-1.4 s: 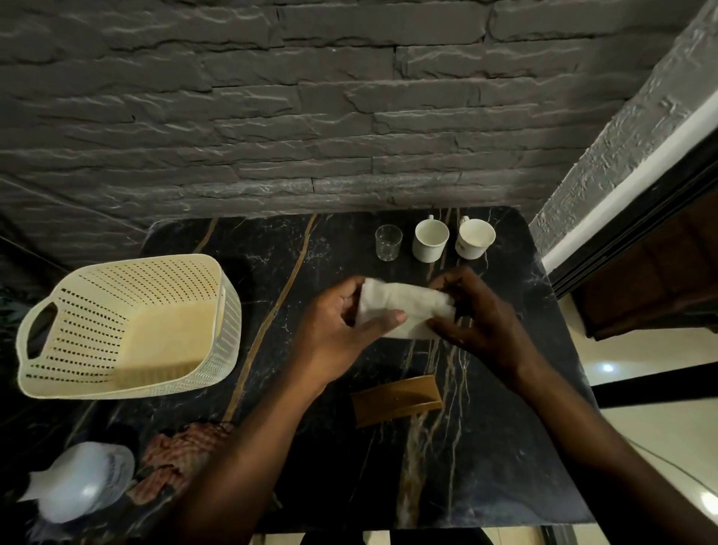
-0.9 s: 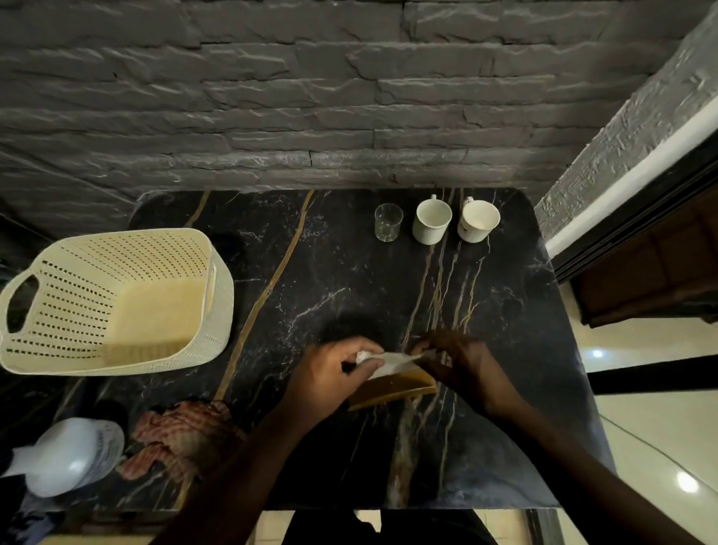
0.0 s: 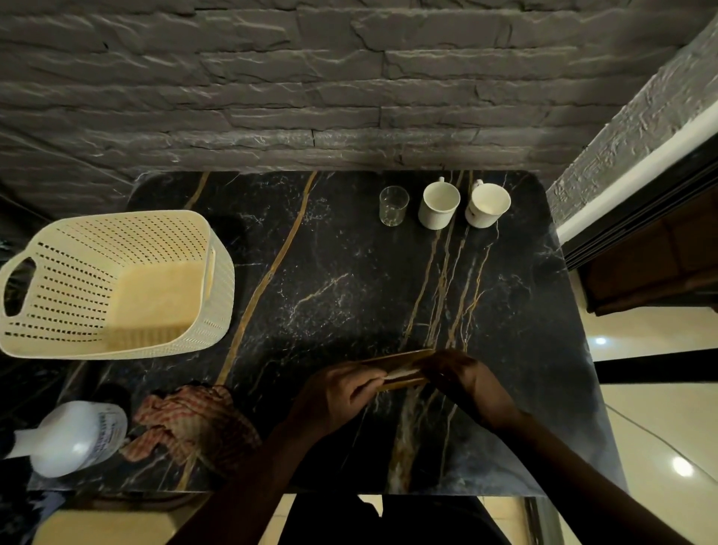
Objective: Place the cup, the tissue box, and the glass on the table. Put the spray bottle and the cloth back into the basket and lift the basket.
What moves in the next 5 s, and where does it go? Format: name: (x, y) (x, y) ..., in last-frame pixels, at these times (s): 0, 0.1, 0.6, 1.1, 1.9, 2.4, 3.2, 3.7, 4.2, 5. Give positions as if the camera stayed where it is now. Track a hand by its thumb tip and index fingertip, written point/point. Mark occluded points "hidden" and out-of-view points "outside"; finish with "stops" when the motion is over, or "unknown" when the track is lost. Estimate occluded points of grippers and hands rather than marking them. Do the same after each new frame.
white folded tissues: (402, 372) (403, 373) (395, 364) (398, 359) (550, 236) (548, 195) (541, 208) (541, 208) hidden hidden
brown wooden tissue holder: (399, 370) (399, 370) (398, 370) (407, 363) (544, 239) (537, 203) (533, 216) (533, 216) hidden hidden
white spray bottle: (71, 438) (71, 438) (71, 438) (71, 438) (71, 438) (71, 438) (71, 438) (71, 438) (38, 455) (100, 417)
red checkered cloth: (193, 425) (193, 425) (193, 425) (193, 425) (193, 425) (193, 425) (193, 425) (193, 425) (168, 428) (189, 409)
left hand: (379, 381)/(386, 374) (383, 384)/(387, 376) (397, 386)/(387, 329) (399, 379)/(392, 334) (553, 281)/(541, 235) (565, 237)/(543, 194) (504, 250)/(500, 216) (276, 393)/(263, 342) outside (100, 442)/(38, 429)
right hand: (429, 372)/(415, 366) (432, 374)/(418, 367) (412, 375)/(408, 336) (422, 361)/(418, 325) (549, 233)/(573, 219) (544, 193)/(563, 175) (511, 217)/(526, 192) (285, 377)/(287, 345) (96, 483)/(105, 457) (159, 444)/(130, 421)

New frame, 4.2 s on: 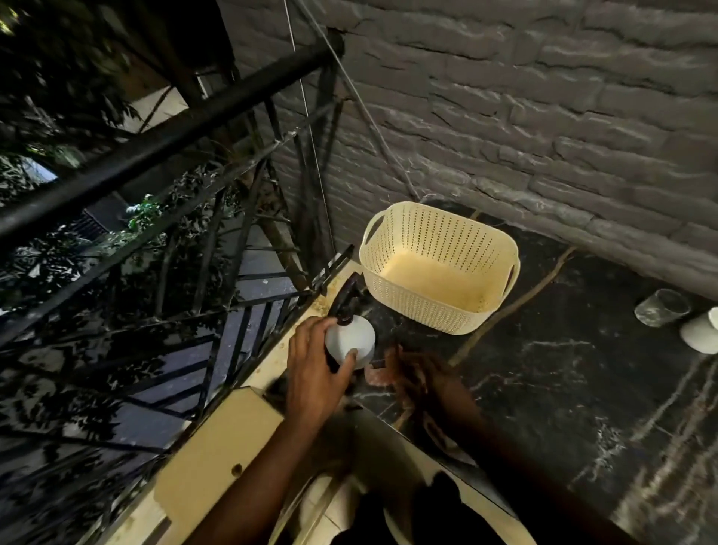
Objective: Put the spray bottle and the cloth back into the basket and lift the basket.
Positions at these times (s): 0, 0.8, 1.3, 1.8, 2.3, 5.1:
white spray bottle: (350, 338) (356, 339) (359, 222) (413, 245) (412, 258) (167, 503)
red checkered cloth: (402, 376) (393, 374) (434, 262) (448, 292) (445, 297) (224, 456)
cream perforated plastic basket: (439, 267) (439, 267) (439, 267) (439, 267) (439, 267) (210, 478)
left hand: (354, 353)/(335, 320) (378, 355)/(340, 322) (394, 243)/(346, 207) (434, 263)/(401, 226) (432, 274)/(400, 241) (137, 528)/(139, 540)
right hand: (405, 378)/(406, 365) (403, 384)/(389, 354) (444, 251)/(439, 210) (449, 278)/(449, 253) (446, 277)/(452, 261) (244, 412)/(250, 407)

